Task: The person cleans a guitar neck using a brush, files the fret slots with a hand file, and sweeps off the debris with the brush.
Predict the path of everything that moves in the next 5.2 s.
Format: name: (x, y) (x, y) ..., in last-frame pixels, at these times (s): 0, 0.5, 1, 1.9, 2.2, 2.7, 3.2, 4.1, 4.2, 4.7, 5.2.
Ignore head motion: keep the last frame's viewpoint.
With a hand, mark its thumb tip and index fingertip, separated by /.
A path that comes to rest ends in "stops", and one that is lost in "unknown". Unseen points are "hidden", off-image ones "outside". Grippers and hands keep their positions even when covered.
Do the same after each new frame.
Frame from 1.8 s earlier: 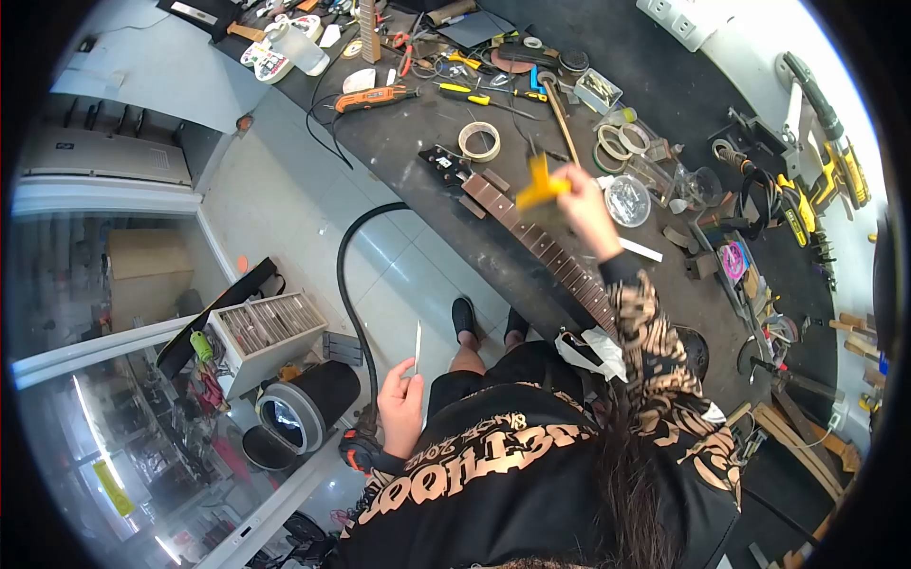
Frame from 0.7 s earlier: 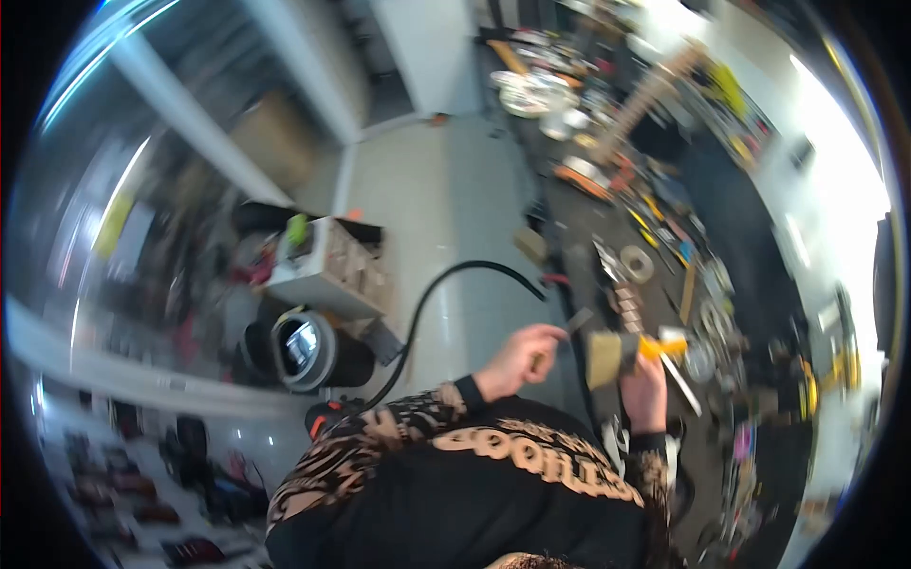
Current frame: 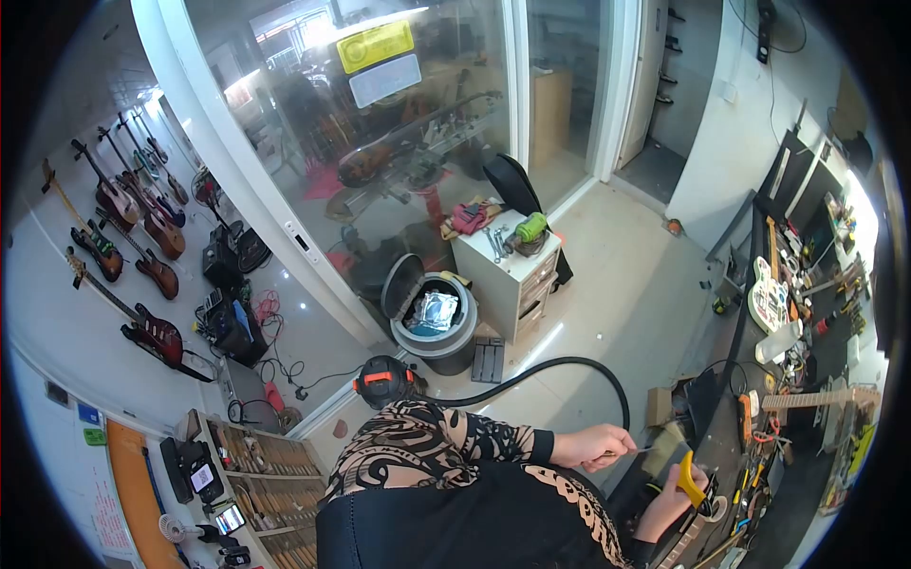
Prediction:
yellow-handled paintbrush: (679, 468) (696, 501) (716, 518) (719, 522) (708, 511) (723, 457) (705, 472) (746, 505) (750, 520) (747, 530) (733, 529)
slim metal hand file: (631, 451) (658, 459) (693, 480) (696, 487) (701, 473) hidden hidden (737, 478) (738, 479) (726, 497) (708, 503)
left hand: (623, 451)/(633, 453) (646, 456)/(655, 460) (683, 479)/(688, 481) (694, 485)/(694, 490) (692, 478)/(696, 474) (700, 483)/(701, 479) (699, 479)/(696, 484) (727, 495)/(728, 487) (729, 492)/(731, 481) (718, 506)/(723, 498) (706, 510)/(710, 504)
right hand: (677, 468)/(687, 472) (696, 497)/(706, 490) (710, 519)/(722, 509) (714, 527)/(725, 519) (707, 518)/(713, 517) (727, 492)/(733, 486) (771, 521)/(781, 505) (740, 517)/(740, 510) (745, 522)/(749, 512) (744, 522)/(746, 521) (729, 528)/(729, 524)

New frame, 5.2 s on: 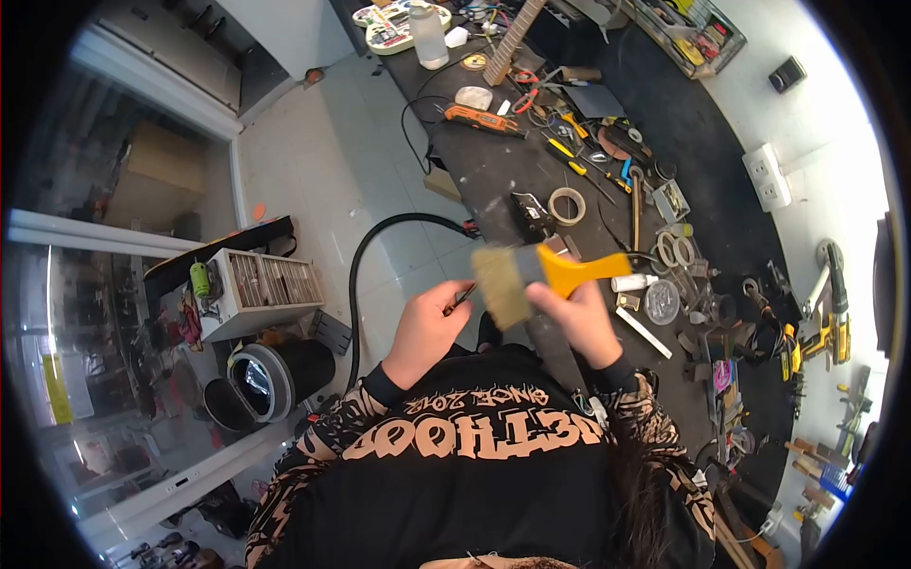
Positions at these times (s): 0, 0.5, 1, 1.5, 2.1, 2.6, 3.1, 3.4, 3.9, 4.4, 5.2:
yellow-handled paintbrush: (549, 272) (632, 259) (633, 284) (615, 250) (606, 224) (608, 228) (618, 225) stops
slim metal hand file: (463, 296) (447, 302) (472, 292) (469, 296) (460, 297) (450, 294) (479, 288) (476, 313) (404, 364) (430, 400) (466, 324)
left hand: (470, 305)/(473, 288) (450, 314)/(451, 304) (460, 310)/(463, 308) (456, 311)/(463, 312) (448, 311)/(455, 312) (439, 309)/(446, 311) (461, 303)/(469, 305) (455, 321)/(461, 319) (385, 359)/(391, 362) (400, 400)/(411, 399) (437, 326)/(439, 331)
right hand: (529, 288)/(536, 271) (627, 261)/(638, 254) (623, 295)/(633, 299) (612, 259)/(623, 260) (610, 236)/(624, 233) (613, 245)/(613, 233) (537, 292)/(532, 282) (481, 316)/(476, 309) (405, 367)/(408, 365) (445, 405)/(443, 405) (479, 337)/(481, 334)

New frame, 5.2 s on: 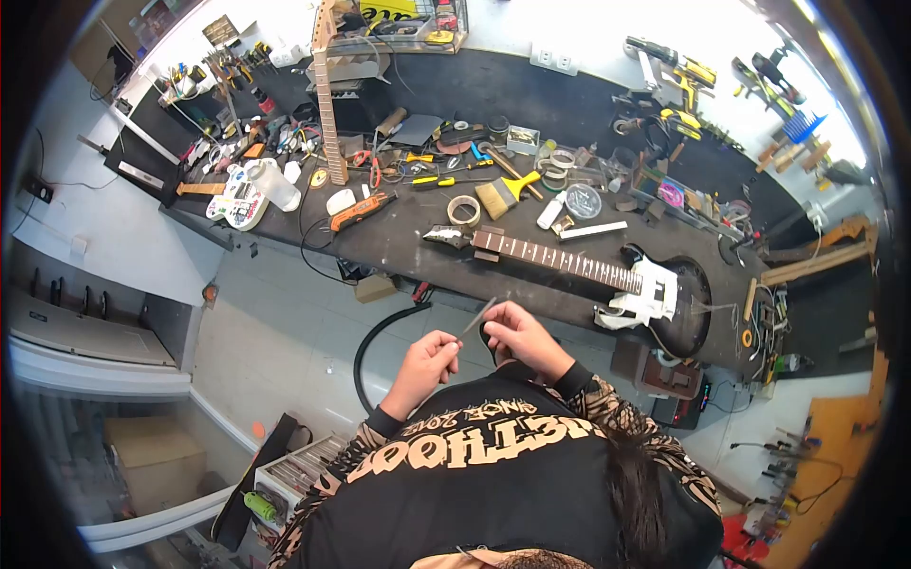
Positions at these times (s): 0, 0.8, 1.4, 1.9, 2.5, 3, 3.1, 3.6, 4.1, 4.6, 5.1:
slim metal hand file: (471, 324) (426, 250) (421, 216) (411, 221) (436, 217) (437, 222) (410, 230) (417, 230) (404, 232) (402, 229) (420, 221)
wooden-handled wire brush: (510, 169) (516, 148) (462, 216) (468, 218) (432, 230) (432, 232) (441, 231) (463, 234) (448, 234) (445, 217) (435, 205)
left hand: (455, 344)/(460, 348) (420, 265)/(423, 272) (412, 224)/(408, 227) (405, 233)/(402, 238) (428, 225)/(425, 230) (428, 235)/(427, 244) (406, 237)/(407, 246) (410, 241)/(410, 250) (397, 248)/(402, 258) (397, 246)/(401, 253) (421, 225)/(415, 224)
right hand: (488, 323)/(487, 323) (538, 159)/(543, 153) (494, 220)/(499, 232) (501, 224)/(505, 239) (474, 233)/(480, 246) (471, 237)/(475, 250) (476, 235)/(480, 247) (494, 241)/(500, 254) (482, 239)/(489, 252) (478, 223)/(483, 237) (473, 216)/(477, 230)

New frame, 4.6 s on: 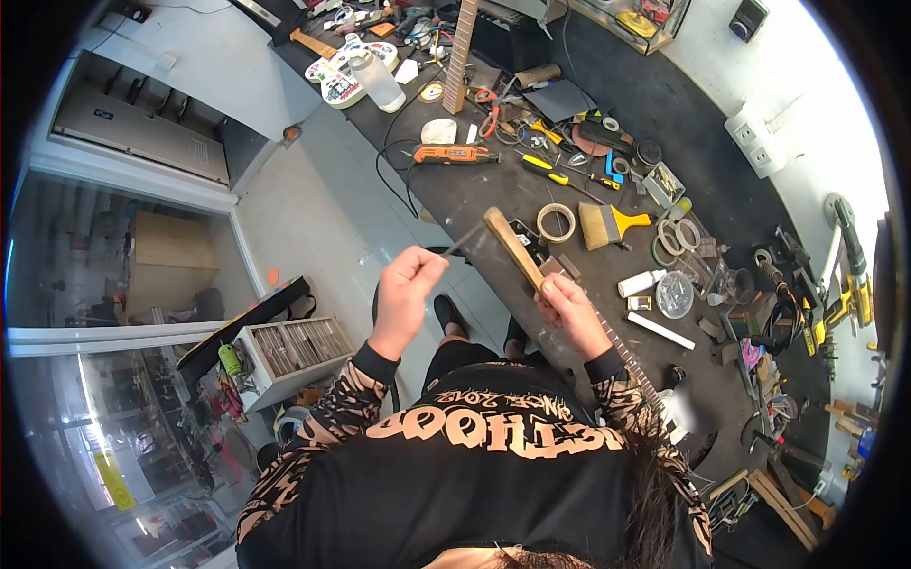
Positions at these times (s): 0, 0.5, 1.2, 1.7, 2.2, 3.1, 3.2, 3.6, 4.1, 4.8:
slim metal hand file: (457, 246) (481, 252) (474, 216) (473, 230) (503, 303) (538, 458) (543, 463) (593, 429) (611, 361) (602, 341)
wooden-handled wire brush: (517, 252) (511, 238) (544, 252) (624, 254) (623, 246) (624, 262) (624, 262) (624, 262) (624, 262) hidden
left hand: (440, 265)/(440, 273) (479, 258)/(473, 253) (460, 239)/(457, 247) (457, 246)/(460, 252) (486, 309)/(495, 321) (513, 468)/(530, 453) (518, 472)/(536, 458) (572, 440)/(587, 423) (597, 373)/(608, 361) (581, 356)/(594, 347)
right hand: (545, 284)/(542, 300) (543, 280)/(538, 294) (567, 295)/(560, 309) (635, 299)/(634, 310) (633, 281)/(643, 255) (565, 452)/(551, 450) (570, 458)/(557, 457) (621, 420)/(608, 421) (632, 351)/(630, 337) (609, 368)/(606, 345)

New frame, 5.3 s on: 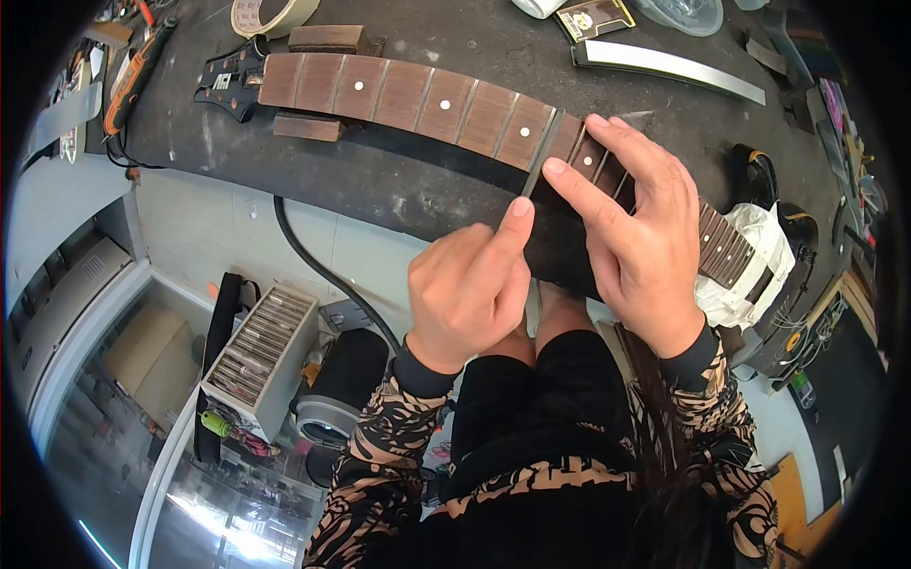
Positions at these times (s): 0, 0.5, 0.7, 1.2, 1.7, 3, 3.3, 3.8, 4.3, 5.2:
slim metal hand file: (535, 171) (523, 202) (548, 145) (537, 174) (505, 245) (543, 161) (550, 142) (515, 224) (547, 153) (518, 219)
left hand: (500, 247)/(525, 196) (495, 267)/(514, 220) (516, 228)/(542, 171) (503, 250)/(526, 198) (477, 299)/(501, 261) (509, 236)/(534, 188) (508, 219)/(540, 181) (481, 277)/(510, 245) (508, 228)/(536, 184) (488, 282)/(507, 239)
right hand: (594, 211)/(552, 167) (611, 210)/(554, 167) (611, 211)/(553, 165) (609, 211)/(554, 167) (595, 211)/(554, 168) (605, 217)/(551, 172) stops

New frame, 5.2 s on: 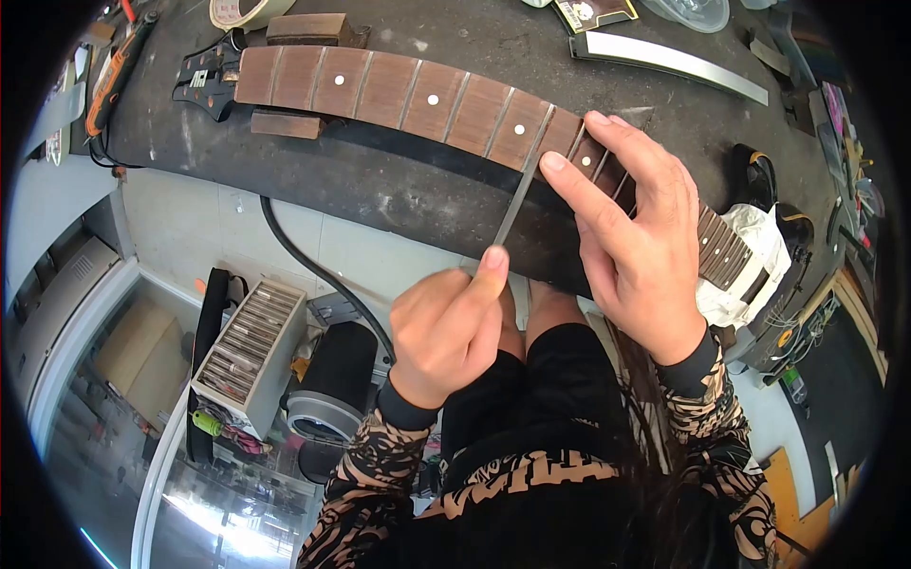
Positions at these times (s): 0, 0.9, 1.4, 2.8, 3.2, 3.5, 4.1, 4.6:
slim metal hand file: (510, 219) (553, 121) (511, 211) (532, 166) (555, 115) (525, 184) (524, 186) (544, 141)
left hand: (478, 285)/(499, 242) (513, 224)/(544, 168) (479, 276)/(504, 231) (493, 244)/(529, 199) (510, 229)/(541, 167) (492, 260)/(521, 205) (484, 260)/(512, 227) (507, 236)/(540, 176)
right hand: (605, 214)/(552, 162) (606, 212)/(557, 160) (610, 217)/(556, 162) (609, 227)/(559, 162) (607, 220)/(560, 148) stops

